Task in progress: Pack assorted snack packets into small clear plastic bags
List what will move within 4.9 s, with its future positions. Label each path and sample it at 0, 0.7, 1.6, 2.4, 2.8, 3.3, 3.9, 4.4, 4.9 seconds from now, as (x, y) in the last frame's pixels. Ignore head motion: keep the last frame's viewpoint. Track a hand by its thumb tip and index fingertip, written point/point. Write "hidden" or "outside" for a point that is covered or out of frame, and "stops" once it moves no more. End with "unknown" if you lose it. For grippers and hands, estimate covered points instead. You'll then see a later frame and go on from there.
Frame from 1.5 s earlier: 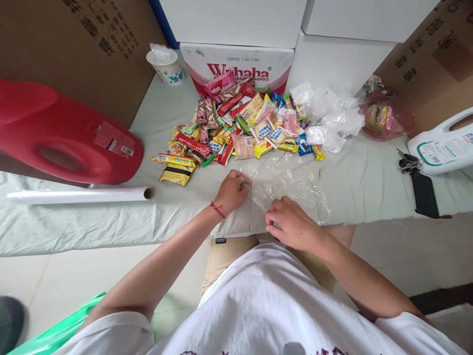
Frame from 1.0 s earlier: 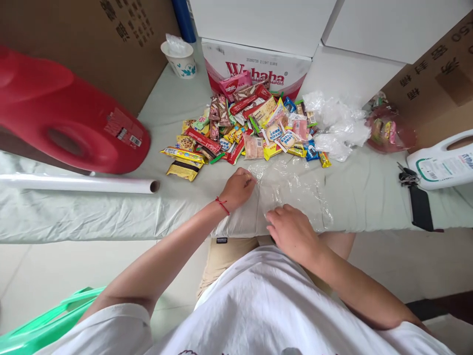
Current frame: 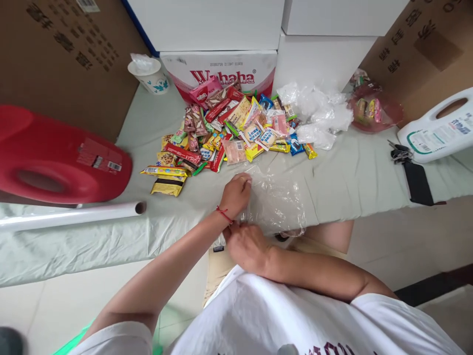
clear plastic wrap sheet: (273, 202) (264, 197) (256, 194) (276, 200) (270, 199) (264, 198) (259, 208) stops
pink snack packets: (276, 121) (276, 121) (276, 121) (276, 119) (273, 111) (257, 118) (275, 156) (253, 193) (254, 200)
left hand: (249, 181)/(255, 181) (249, 191)/(249, 176) (225, 190)/(222, 175) (238, 196)/(229, 178) unknown
right hand: (233, 237)/(227, 234) (284, 196)/(290, 180) (260, 263)/(246, 249) (273, 126)/(286, 123) (277, 119)/(273, 107) (266, 124)/(255, 115) (283, 158)/(285, 155) (255, 207)/(250, 186) (262, 203)/(251, 197)

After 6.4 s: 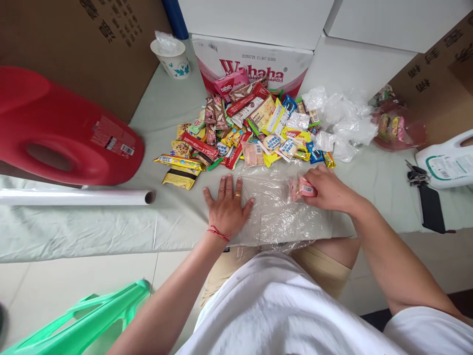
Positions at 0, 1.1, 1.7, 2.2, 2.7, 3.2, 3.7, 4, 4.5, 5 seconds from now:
clear plastic wrap sheet: (281, 212) (281, 212) (281, 212) (276, 214) (277, 200) (270, 190) (277, 192) (278, 192) (270, 196) (261, 201)
pink snack packets: (301, 188) (271, 200) (273, 199) (278, 197) (278, 197) (278, 197) (280, 197) (280, 198) (275, 198) (269, 199)
left hand: (252, 198)/(241, 179) (249, 198)/(241, 180) (248, 197)/(241, 180) (244, 250)/(258, 237) (233, 204)/(231, 206) (262, 215)/(273, 207) (273, 200)/(279, 193) (272, 203)/(277, 193) (269, 205)/(270, 206) (203, 176)/(209, 178)
right hand: (304, 196)/(308, 191) (279, 202)/(273, 195) (274, 208)/(274, 191) (305, 248)/(297, 233) (314, 195)/(309, 197) (296, 169)/(290, 168) (278, 172)/(278, 169) (274, 174)/(275, 171) (286, 208)/(269, 198) (282, 208)/(262, 208)

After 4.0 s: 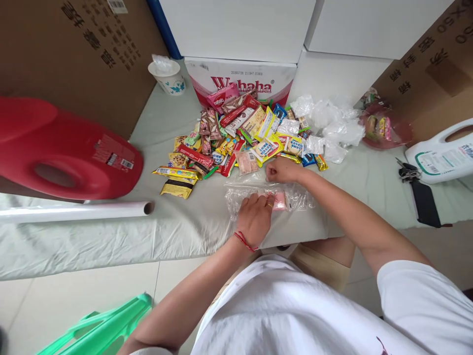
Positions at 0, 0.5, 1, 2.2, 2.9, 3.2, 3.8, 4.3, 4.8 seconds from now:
clear plastic wrap sheet: (272, 196) (264, 200) (255, 205) (281, 197) (272, 194) (277, 193) (324, 185) hidden hidden
pink snack packets: (275, 201) (270, 201) (264, 203) (275, 199) (271, 196) (276, 193) (322, 187) hidden hidden
left hand: (268, 206)/(272, 197) (264, 209)/(266, 210) (199, 185)/(205, 186) (270, 208)/(269, 195) (263, 216)/(273, 201) (275, 222)/(276, 193) (321, 190)/(318, 187) unknown
right hand: (269, 179)/(270, 175) (281, 211)/(263, 202) (277, 211)/(258, 212) (292, 195)/(293, 198) (273, 210)/(265, 198) (295, 212)/(283, 203) (326, 192)/(318, 188) unknown

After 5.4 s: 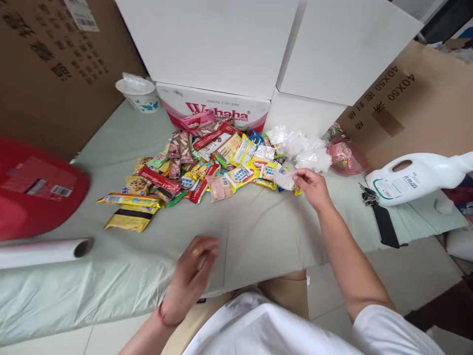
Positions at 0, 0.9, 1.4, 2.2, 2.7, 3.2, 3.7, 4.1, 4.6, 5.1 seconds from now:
clear plastic wrap sheet: (285, 178) (246, 208) (257, 211) (254, 217) (264, 206) (259, 208) (261, 212) (260, 213) (272, 224) (282, 223)
left hand: (218, 247)/(222, 243) (239, 204)/(236, 207) (243, 206)/(240, 209) (243, 205)/(241, 209) (231, 199)/(230, 204) (241, 208)/(237, 209) (248, 216)/(245, 195) (242, 205)/(242, 210) (266, 216)/(261, 214) (250, 211)/(247, 217)
right hand: (292, 178)/(289, 177) (273, 229)/(265, 230) (276, 206)/(276, 211) (270, 215)/(269, 219) (286, 226)/(287, 231) (274, 213)/(288, 189) (265, 196)/(270, 197) (275, 201)/(280, 205) (284, 208)/(284, 210) (302, 212)/(301, 215)

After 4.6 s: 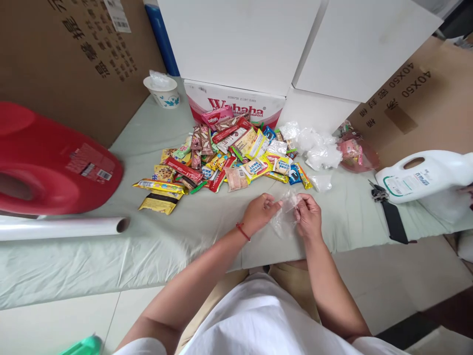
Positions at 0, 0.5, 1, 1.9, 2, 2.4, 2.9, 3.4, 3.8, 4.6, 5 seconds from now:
clear plastic wrap sheet: (285, 212) (301, 212) (308, 219) (309, 226) (308, 225) (306, 229) (309, 238) (296, 242) (299, 246) (294, 193) (285, 218)
left hand: (280, 205)/(275, 203) (266, 199)/(262, 205) (277, 208)/(272, 207) (272, 211)/(270, 206) (272, 216)/(271, 205) (269, 207)/(257, 205) (271, 215)/(264, 217) (246, 208)/(252, 208) (247, 207)/(258, 204) unknown
right hand: (297, 197)/(296, 199) (314, 201)/(312, 205) (321, 210)/(317, 213) (299, 221)/(294, 204) (298, 217)/(292, 214) (323, 222)/(319, 226) (311, 229)/(307, 199) (291, 220)/(287, 217) (281, 223)/(268, 212) (326, 195)/(325, 195) (312, 233)/(307, 236)

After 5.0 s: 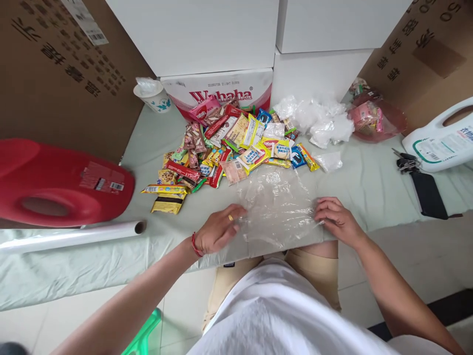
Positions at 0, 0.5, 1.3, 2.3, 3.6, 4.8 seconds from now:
clear plastic wrap sheet: (279, 208) (273, 209) (276, 216) (278, 222) stops
white and blue cracker packets: (281, 151) (281, 151) (281, 151) (257, 147) (272, 207) (276, 207)
blue cookie packet: (297, 158) (297, 158) (297, 158) (297, 158) (297, 158) (295, 185)
left hand: (240, 229)/(250, 217) (245, 214)/(249, 204) (252, 210)/(252, 193) stops
right hand: (318, 218)/(313, 222) (287, 221)/(274, 208) (300, 219)/(293, 212) (259, 163)/(252, 151) (277, 219)/(273, 203) (296, 193)/(288, 178)

